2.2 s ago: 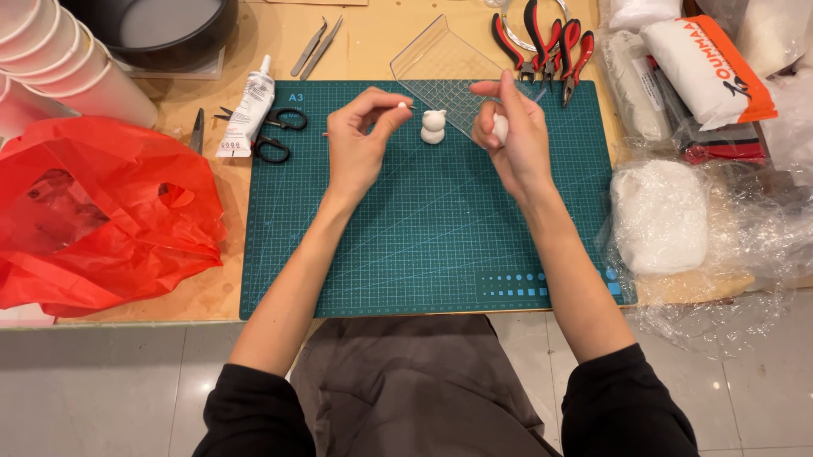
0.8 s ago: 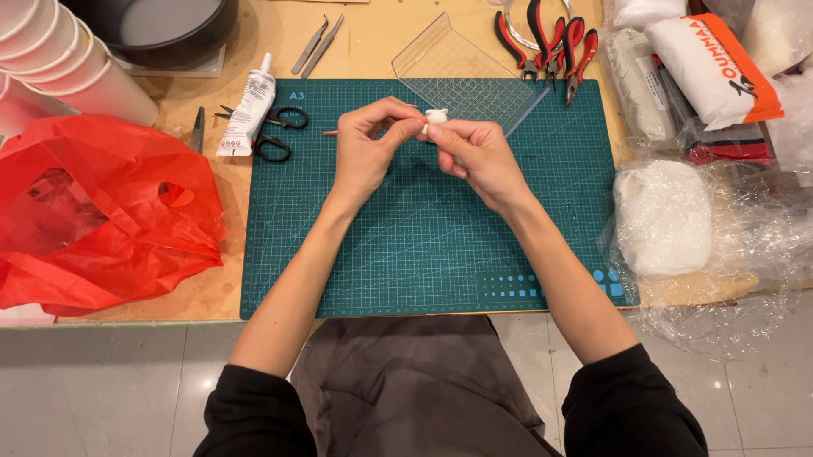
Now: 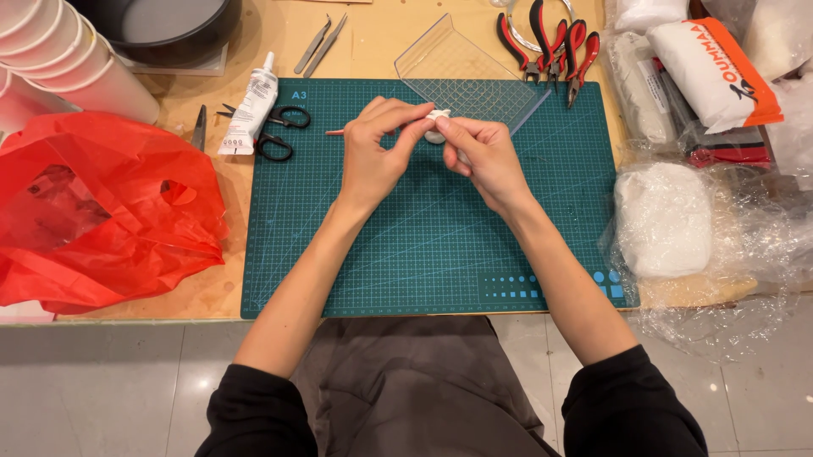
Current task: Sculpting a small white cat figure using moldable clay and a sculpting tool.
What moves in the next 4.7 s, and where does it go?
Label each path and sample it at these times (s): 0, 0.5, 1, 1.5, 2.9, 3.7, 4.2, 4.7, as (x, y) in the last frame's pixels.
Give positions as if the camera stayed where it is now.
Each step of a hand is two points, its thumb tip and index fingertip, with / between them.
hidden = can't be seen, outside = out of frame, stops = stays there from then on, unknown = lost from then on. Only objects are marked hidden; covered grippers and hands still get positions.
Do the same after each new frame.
small white clay piece: (432, 117) (432, 117) (432, 116) (402, 102) (422, 123) stops
white clay lump: (462, 156) (464, 155) (463, 157) (499, 119) hidden hidden hidden hidden
left hand: (428, 122)/(432, 107) (423, 119)/(428, 98) (423, 118)/(422, 111) (399, 102)/(398, 95) (419, 123)/(419, 114) (419, 124)/(416, 116) stops
right hand: (445, 121)/(428, 131) (447, 118)/(429, 130) (443, 120)/(428, 129) (458, 105)/(464, 97) (430, 142)/(445, 128) stops

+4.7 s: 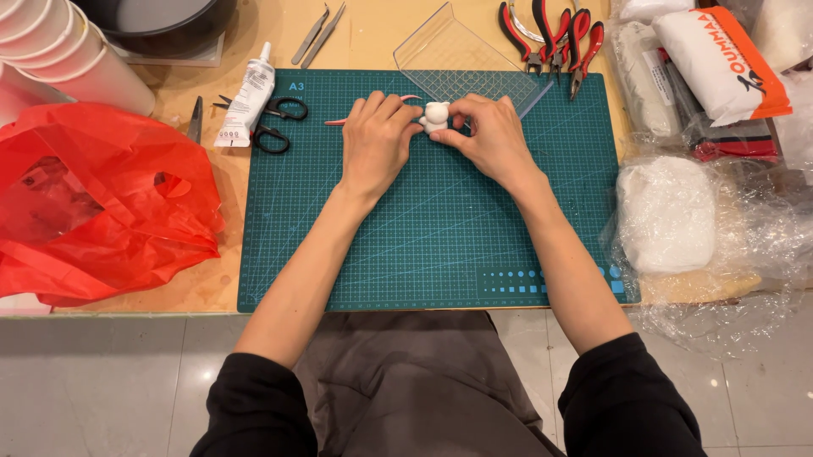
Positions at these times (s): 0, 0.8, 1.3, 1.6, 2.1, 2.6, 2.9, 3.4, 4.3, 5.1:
white clay cat figure: (436, 117) (436, 117) (436, 116) (436, 116) (436, 116) (437, 118) (438, 118) (438, 119) (416, 92) (427, 103)
left hand: (419, 126)/(418, 112) (420, 123)/(418, 117) (421, 125)/(419, 116) (422, 127)/(420, 118) (424, 121)/(413, 125) (425, 123)/(416, 118) (437, 142)/(424, 104) (445, 138)/(430, 119) (406, 90)/(424, 98) (424, 104)/(439, 114)
right hand: (431, 139)/(447, 124) (430, 140)/(446, 125) (430, 139)/(447, 123) (431, 139)/(448, 124) (431, 142)/(447, 126) (440, 146)/(443, 116) (484, 129)/(474, 107) (456, 138)/(455, 123) (446, 120)/(442, 85) (450, 112)/(436, 99)

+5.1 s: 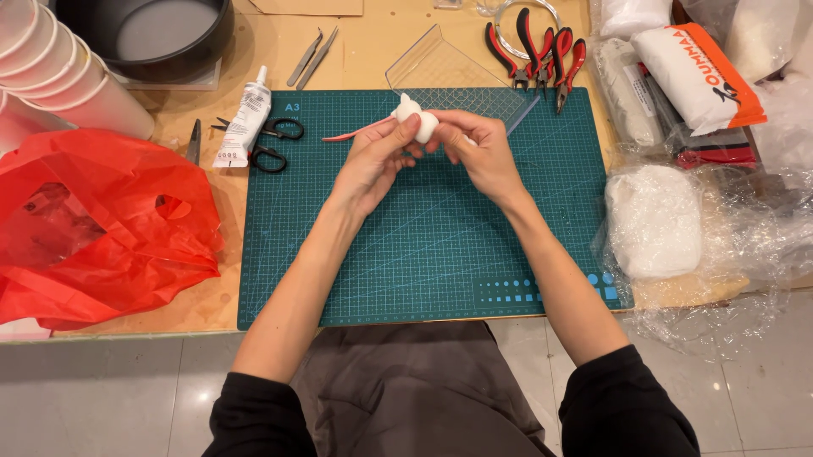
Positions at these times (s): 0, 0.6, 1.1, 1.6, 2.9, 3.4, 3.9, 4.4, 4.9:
white clay cat figure: (415, 118) (417, 135) (416, 136) (423, 135) stops
white clay lump: hidden hidden hidden (474, 134) (473, 142) (468, 152) (462, 158) (463, 165) (469, 172)
left hand: (412, 119)/(428, 128) (427, 152)/(410, 136) (417, 154)/(408, 135) (400, 128)/(397, 109) (459, 151)/(458, 136) (458, 148)/(459, 128) (448, 154)/(446, 145) (443, 170)/(438, 159) (428, 173)/(423, 164)
right hand: (438, 127)/(424, 115) (435, 148)/(433, 126) (430, 151)/(431, 143) (467, 134)/(481, 55) (465, 128)/(455, 155) (474, 138)/(459, 156) (458, 144)/(441, 162) (453, 157)/(442, 172) (451, 167)/(447, 174)

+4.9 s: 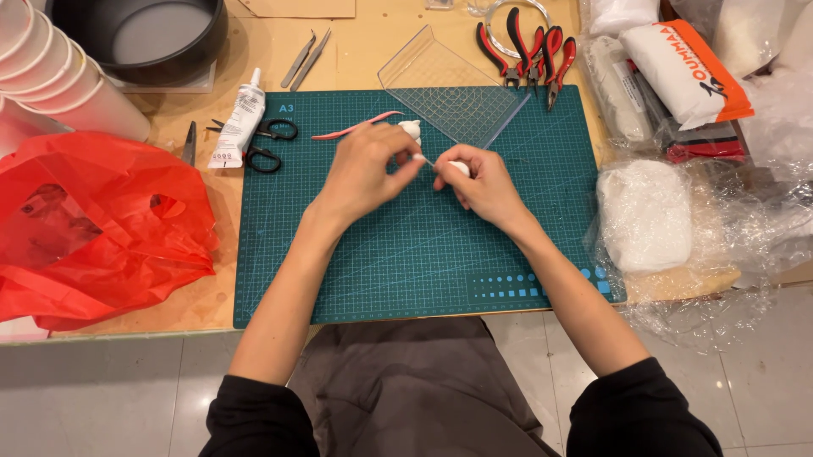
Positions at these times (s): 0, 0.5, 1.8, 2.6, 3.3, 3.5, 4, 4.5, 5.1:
white clay lump: (457, 169) (464, 161) (463, 172) (463, 168) (455, 140) (437, 144) (436, 140) (437, 138) (432, 145)
small white clay piece: (419, 157) (426, 149) (437, 151) (449, 146) (453, 133) (437, 137) (433, 134) stops
left hand: (417, 170)/(411, 161) (421, 156)/(420, 146) (443, 156)/(437, 151) (386, 111)/(393, 104) (395, 140)/(385, 137) (393, 140)/(385, 139) (394, 141)/(385, 143) (383, 140)/(379, 134) (387, 140)/(383, 136)
right hand: (440, 165)/(436, 171) (443, 154)/(437, 161) (456, 144)/(442, 162) (460, 138)/(440, 138) (428, 152)/(424, 109) (404, 162)/(406, 124) (398, 151)/(406, 136) (400, 151)/(399, 137) (397, 146)/(406, 135)

